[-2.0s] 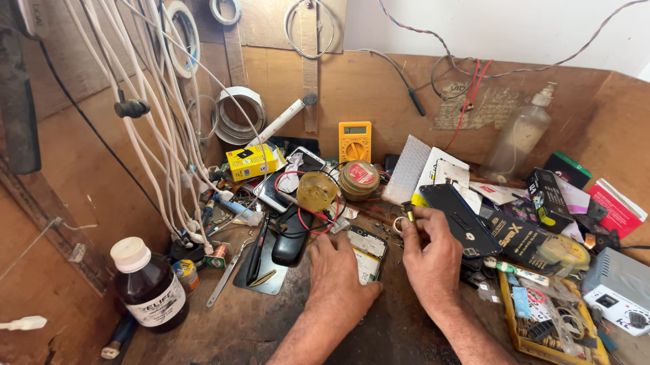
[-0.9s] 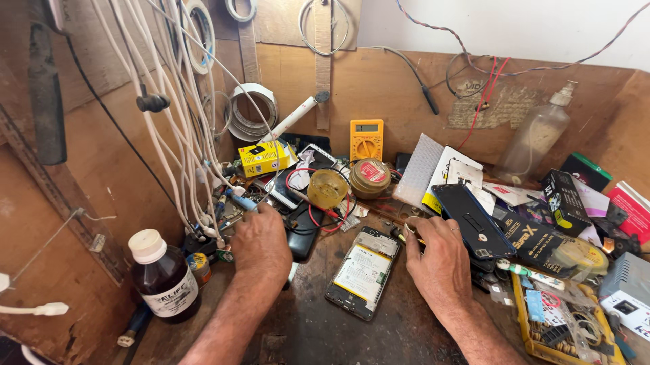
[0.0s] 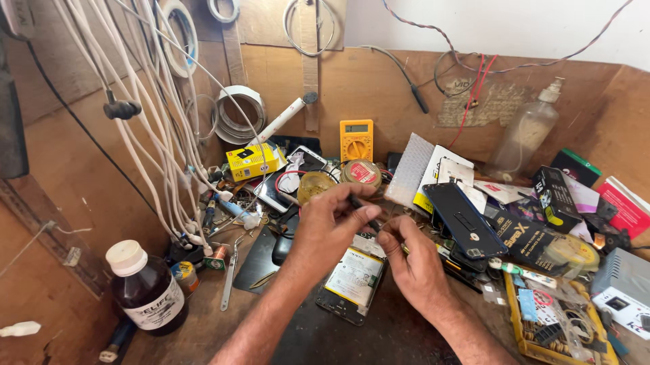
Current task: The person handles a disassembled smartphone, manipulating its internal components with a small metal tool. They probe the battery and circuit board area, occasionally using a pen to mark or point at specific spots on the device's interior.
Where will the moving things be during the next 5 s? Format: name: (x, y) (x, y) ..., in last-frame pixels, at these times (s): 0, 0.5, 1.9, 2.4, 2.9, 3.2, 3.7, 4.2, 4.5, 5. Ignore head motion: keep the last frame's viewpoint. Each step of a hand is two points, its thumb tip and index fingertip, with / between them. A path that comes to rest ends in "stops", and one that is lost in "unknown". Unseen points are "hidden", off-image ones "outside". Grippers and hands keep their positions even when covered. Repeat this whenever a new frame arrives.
opened smartphone with exposed battery: (353, 278) (353, 278) (362, 266) (354, 259) stops
black marker pen: (372, 221) (384, 216) (395, 233) (401, 244) (411, 244) stops
black pen cap: (355, 202) (371, 193) hidden hidden hidden hidden hidden hidden hidden hidden
left hand: (377, 212)/(374, 199) (374, 192)/(391, 193) (375, 284)/(343, 241) (369, 279)/(335, 237) stops
right hand: (379, 232)/(385, 229) (397, 223)/(381, 240) (388, 239)/(394, 218) (388, 238)/(381, 228) (388, 249)/(391, 252) stops

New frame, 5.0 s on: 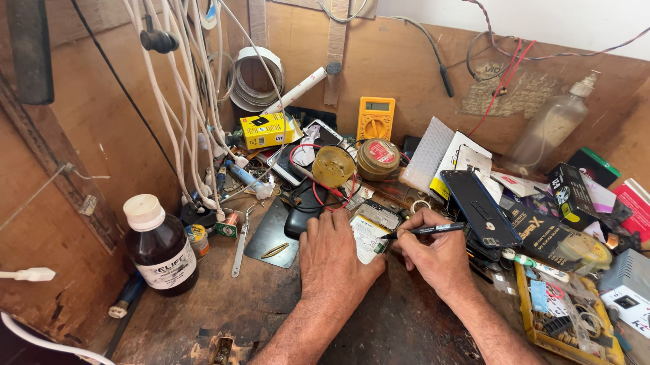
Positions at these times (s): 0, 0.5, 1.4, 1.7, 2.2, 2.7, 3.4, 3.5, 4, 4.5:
left hand: (377, 263)/(345, 220) (378, 263)/(346, 218) (378, 262)/(346, 220) (377, 263)/(346, 219) (377, 264)/(345, 219) (372, 247)/(343, 209) (367, 247)/(343, 211) stops

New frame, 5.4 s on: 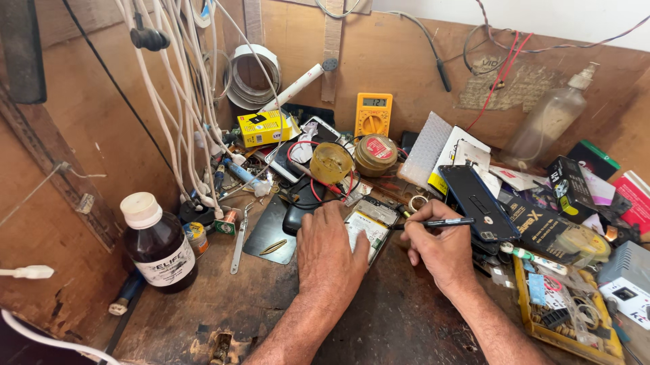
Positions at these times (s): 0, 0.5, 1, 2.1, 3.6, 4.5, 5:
black marker pen: (434, 223) (423, 217) (426, 215) (425, 216) (406, 218) (394, 211) (391, 218)
black pen cap: hidden (335, 198) (357, 208) (370, 212) (376, 219) (365, 209) (366, 216)
left hand: (361, 235)/(341, 209) (342, 199)/(341, 188) (345, 203)/(347, 201) (358, 208)/(362, 205) (365, 219)/(372, 211) (352, 205)/(357, 199) (355, 213)/(362, 209)
right hand: (409, 227)/(410, 228) (402, 216)/(401, 214) (411, 213)/(406, 212) (412, 212)/(403, 209) (414, 204)/(415, 221) (397, 219)/(400, 213) (397, 223)/(394, 218)

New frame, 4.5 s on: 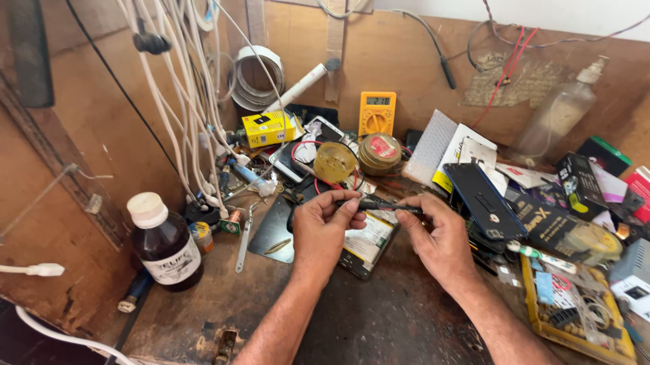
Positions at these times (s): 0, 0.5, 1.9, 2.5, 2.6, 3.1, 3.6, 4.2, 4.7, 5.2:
opened smartphone with exposed battery: (367, 238) (367, 238) (367, 231) (371, 234) (367, 237) (368, 233) (364, 242) (367, 250) stops
black marker pen: (396, 207) (393, 214) (273, 216) stops
black pen cap: (367, 205) (368, 213) (267, 237) stops
gold precision screwdriver: hidden hidden (418, 220) (418, 220) (418, 220) (418, 220) (410, 204) (431, 165) (412, 174) (410, 174)
left hand: (354, 201)/(359, 196) (356, 209)/(364, 205) (377, 246)/(332, 215) (380, 249)/(345, 217) (372, 237)/(342, 215) (369, 226)/(372, 208) (368, 230)/(366, 197) (362, 230)/(359, 201) (366, 231)/(374, 206) (367, 230)/(374, 206)
right hand: (398, 215)/(402, 209) (399, 219)/(396, 214) (424, 192)/(428, 197) (428, 192)/(432, 196) (429, 194)/(432, 198) (413, 222)/(419, 211) (414, 215)/(421, 216) (441, 157)/(448, 146) (408, 176)/(432, 147) (404, 177)/(424, 148)

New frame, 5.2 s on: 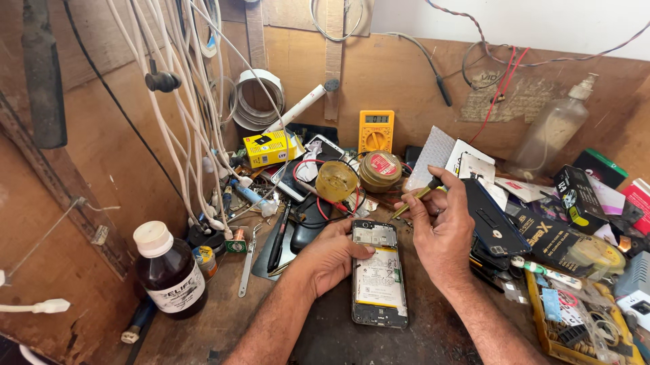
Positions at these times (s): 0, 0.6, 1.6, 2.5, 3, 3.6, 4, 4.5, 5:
gold precision screwdriver: (417, 197) (404, 201) (408, 204) (404, 201) (409, 206) (405, 205) stops
right hand: (410, 197)/(430, 168) (394, 203)/(414, 172) (402, 203)/(422, 173) (393, 205)/(413, 168) (395, 213)/(418, 177) (399, 201)/(414, 169) (399, 197)/(413, 166) (400, 201)/(411, 168) (405, 193)/(415, 164)

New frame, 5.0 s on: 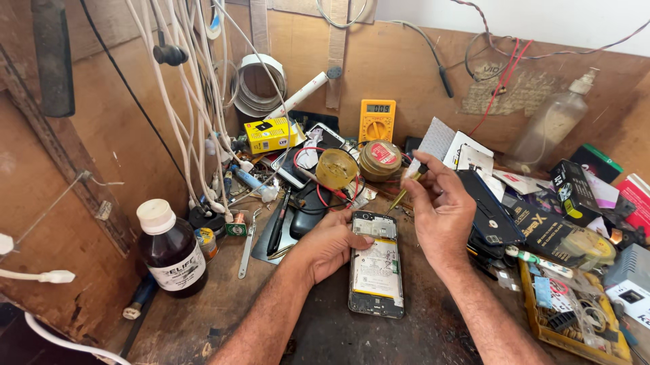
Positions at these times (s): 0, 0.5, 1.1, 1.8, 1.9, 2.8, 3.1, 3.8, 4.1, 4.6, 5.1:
gold precision screwdriver: (405, 187) (409, 183) (409, 187) (434, 191) (431, 195) (449, 190) (450, 185) (414, 194) (439, 190) (440, 190) (421, 193)
right hand: (406, 180)/(417, 151) (408, 182)/(420, 150) (402, 190)/(422, 151) (431, 194)/(449, 157) (428, 199)/(441, 163) (439, 188)/(437, 191) (434, 189)/(435, 179) (409, 194)/(433, 164) (441, 183)/(474, 159) (441, 186)/(471, 159) (417, 192)/(443, 162)

